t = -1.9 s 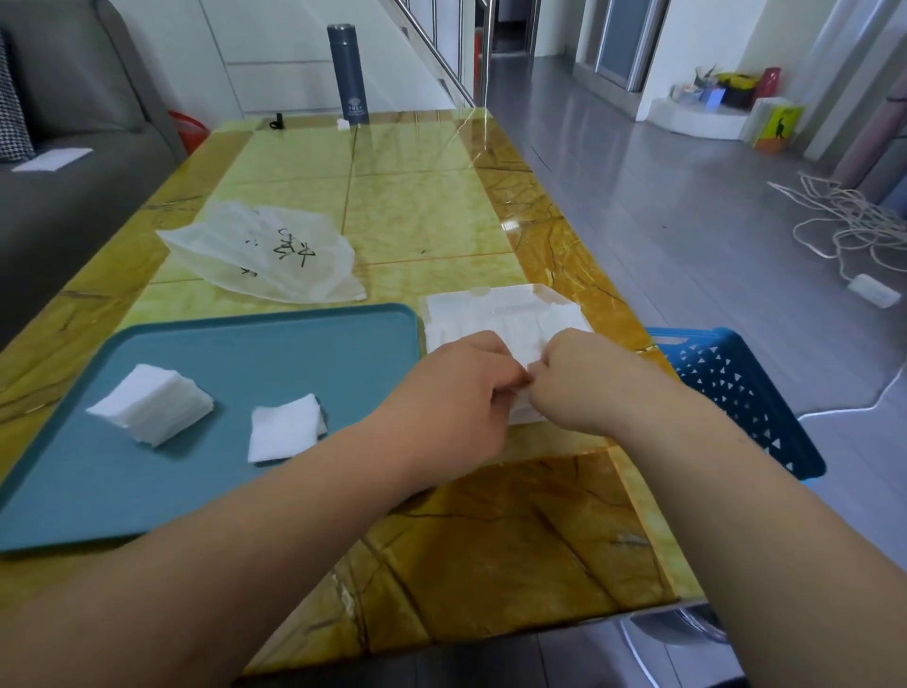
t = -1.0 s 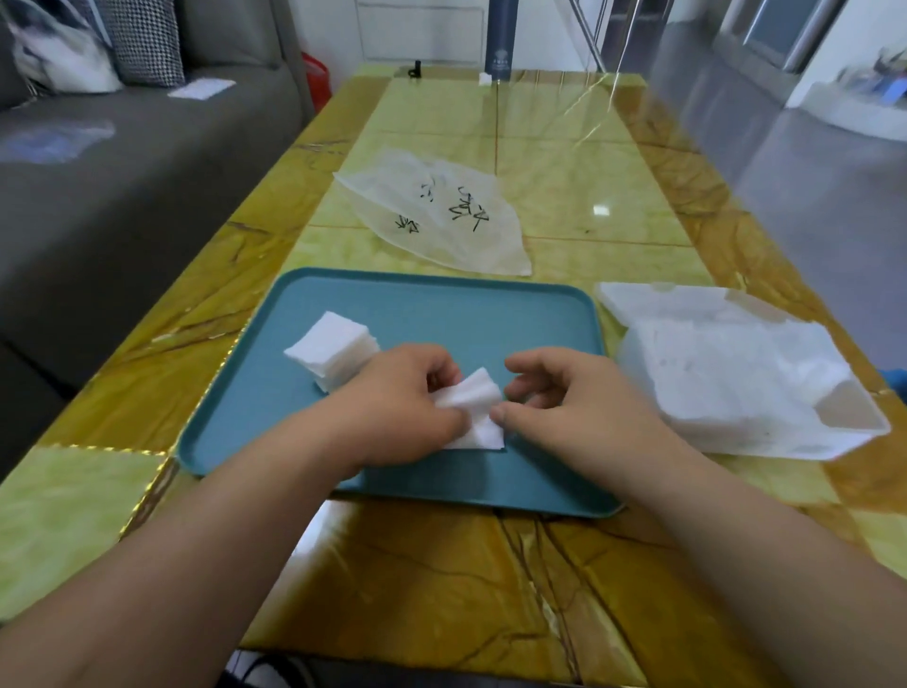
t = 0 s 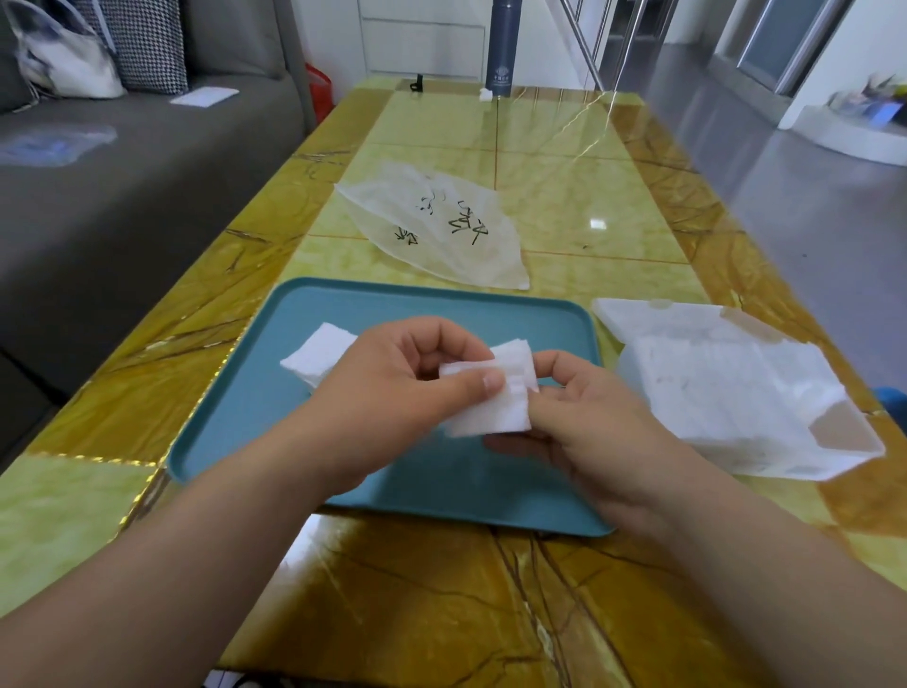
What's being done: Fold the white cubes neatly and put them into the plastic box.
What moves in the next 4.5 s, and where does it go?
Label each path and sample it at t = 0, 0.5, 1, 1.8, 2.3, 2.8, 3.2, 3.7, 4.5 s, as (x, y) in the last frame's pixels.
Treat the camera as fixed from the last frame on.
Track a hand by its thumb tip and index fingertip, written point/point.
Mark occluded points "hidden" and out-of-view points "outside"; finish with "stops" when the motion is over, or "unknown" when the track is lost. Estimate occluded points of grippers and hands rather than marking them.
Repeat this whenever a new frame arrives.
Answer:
thin stack of white cotton pads: (492, 390) (478, 387) (488, 385) (479, 397) (447, 395) (497, 390) (465, 411) (477, 402) (504, 396)
thick stack of white cotton pads: (320, 355) (320, 355) (320, 355) (320, 355) (388, 370) (433, 366) (452, 352) (443, 361) (431, 373)
left hand: (489, 377)/(485, 373) (488, 366)/(474, 366) (476, 401)/(463, 397) (425, 359)/(434, 342) (381, 366)/(370, 363) (424, 373)/(425, 357) (450, 380)/(446, 317) (436, 389)/(468, 344) (418, 377)/(415, 358)
right hand: (505, 399)/(495, 379) (500, 396)/(458, 376) (507, 399)/(499, 380) (487, 397)/(492, 395) (460, 395)/(462, 391) (505, 390)/(508, 382) (480, 411)/(478, 381) (488, 404)/(504, 338) (509, 399)/(511, 380)

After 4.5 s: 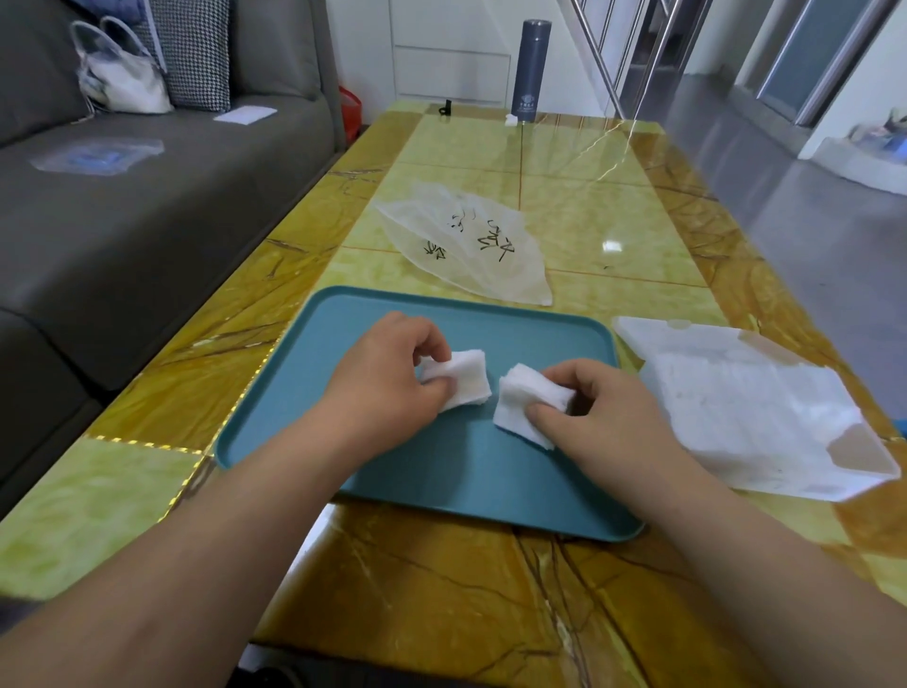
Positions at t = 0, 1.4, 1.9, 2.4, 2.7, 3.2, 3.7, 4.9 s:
thin stack of white cotton pads: (530, 403) (502, 432) (512, 418) (534, 390) (538, 388) (545, 371) (523, 382) (521, 387)
thick stack of white cotton pads: (459, 379) (455, 368) (455, 368) (458, 378) (452, 381) (503, 414) (502, 423) (522, 392)
left hand: (447, 382)/(446, 364) (500, 456)/(496, 415) (507, 443)/(493, 425) (461, 382)/(445, 336) (462, 404)/(445, 379) (498, 418)/(499, 400) (493, 424)/(493, 401) (519, 413)/(509, 375)
right hand: (533, 407)/(535, 388) (517, 452)/(502, 415) (526, 454)/(509, 363) (533, 408)/(538, 379) (538, 406)/(542, 381) (539, 399)/(548, 368) (525, 419)/(513, 382) (533, 420)/(532, 332)

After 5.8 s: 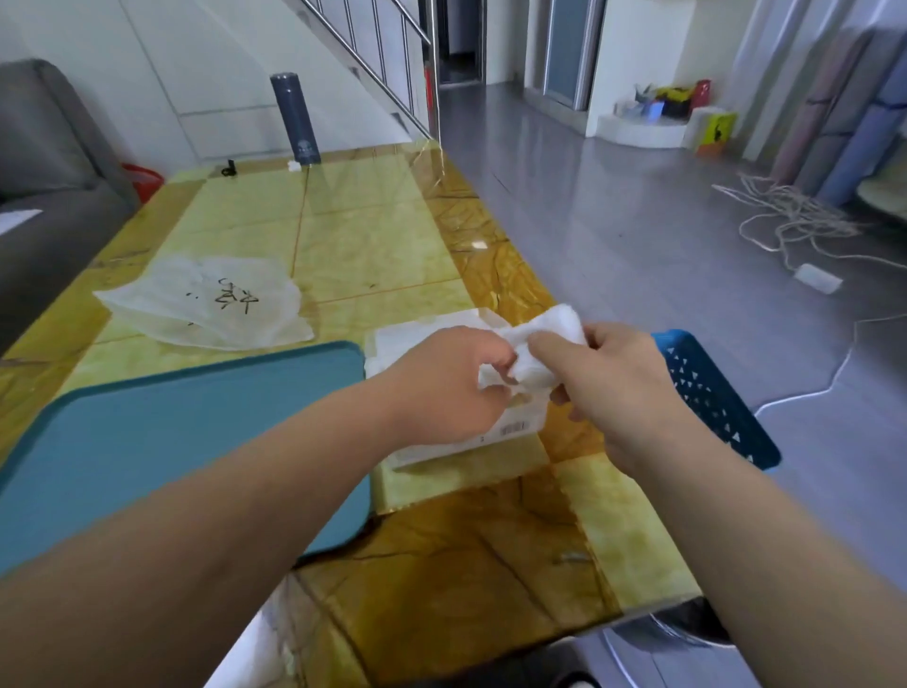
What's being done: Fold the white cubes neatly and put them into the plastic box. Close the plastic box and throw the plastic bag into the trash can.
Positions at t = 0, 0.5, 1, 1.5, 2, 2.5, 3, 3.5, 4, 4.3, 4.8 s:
thin stack of white cotton pads: (544, 348) (504, 355) hidden hidden hidden hidden hidden hidden hidden hidden hidden
thick stack of white cotton pads: (540, 352) (502, 357) hidden hidden hidden hidden hidden hidden hidden hidden hidden
translucent plastic box with hinged lid: (461, 404) (461, 404) (461, 404) (461, 404) (431, 377) (437, 388) (429, 362) (414, 331) stops
translucent plastic bag with black lettering: (210, 302) (210, 302) (210, 302) (210, 302) (210, 302) (210, 302) (210, 302) (210, 302) (220, 282) (238, 278) (239, 277)
left hand: (503, 387)/(506, 390) (481, 415)/(478, 418) (465, 416)/(481, 408) (361, 351)/(346, 338) (363, 356)/(370, 339) (406, 431)/(410, 363) (371, 401)/(390, 334) (256, 339)/(236, 300) (252, 304)/(243, 285) (240, 309)/(228, 289) (189, 325)/(190, 305)
right hand: (537, 344)/(551, 360) (485, 366)/(531, 369) (490, 389)/(511, 373) (423, 383)/(439, 398) (436, 326)/(499, 374) (449, 410)/(425, 357) (389, 402)/(393, 339) (291, 386)/(303, 343) (295, 394)/(300, 369) (281, 381)/(289, 347) (245, 331)/(233, 318)

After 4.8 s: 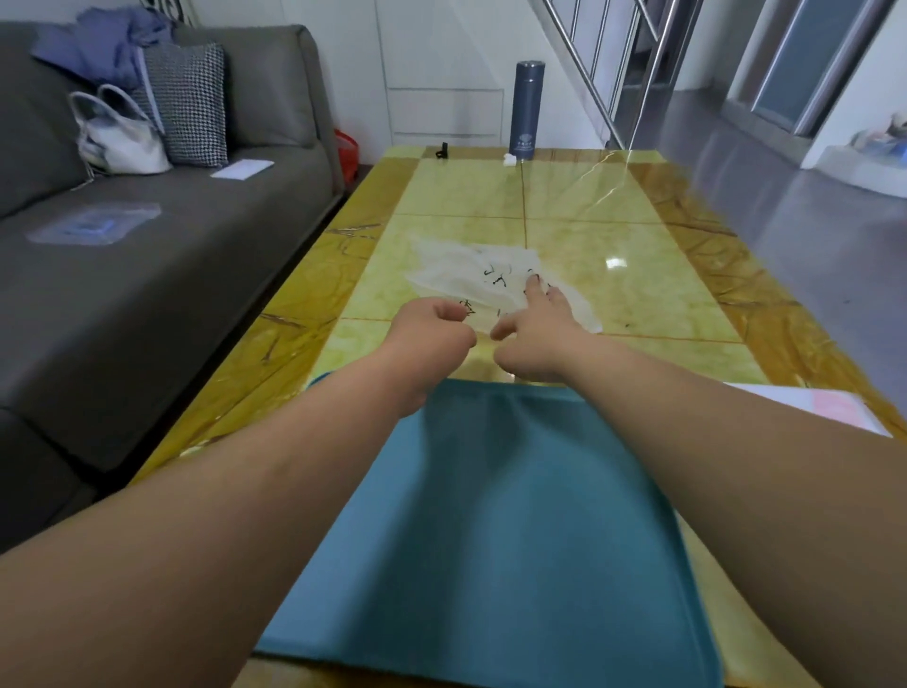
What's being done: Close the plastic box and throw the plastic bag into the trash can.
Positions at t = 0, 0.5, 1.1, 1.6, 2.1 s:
translucent plastic bag with black lettering: (496, 285) (565, 198) hidden outside outside
left hand: (469, 338)/(464, 312) (510, 280)/(419, 239) unknown
right hand: (510, 354)/(488, 330) (677, 209)/(679, 163) unknown

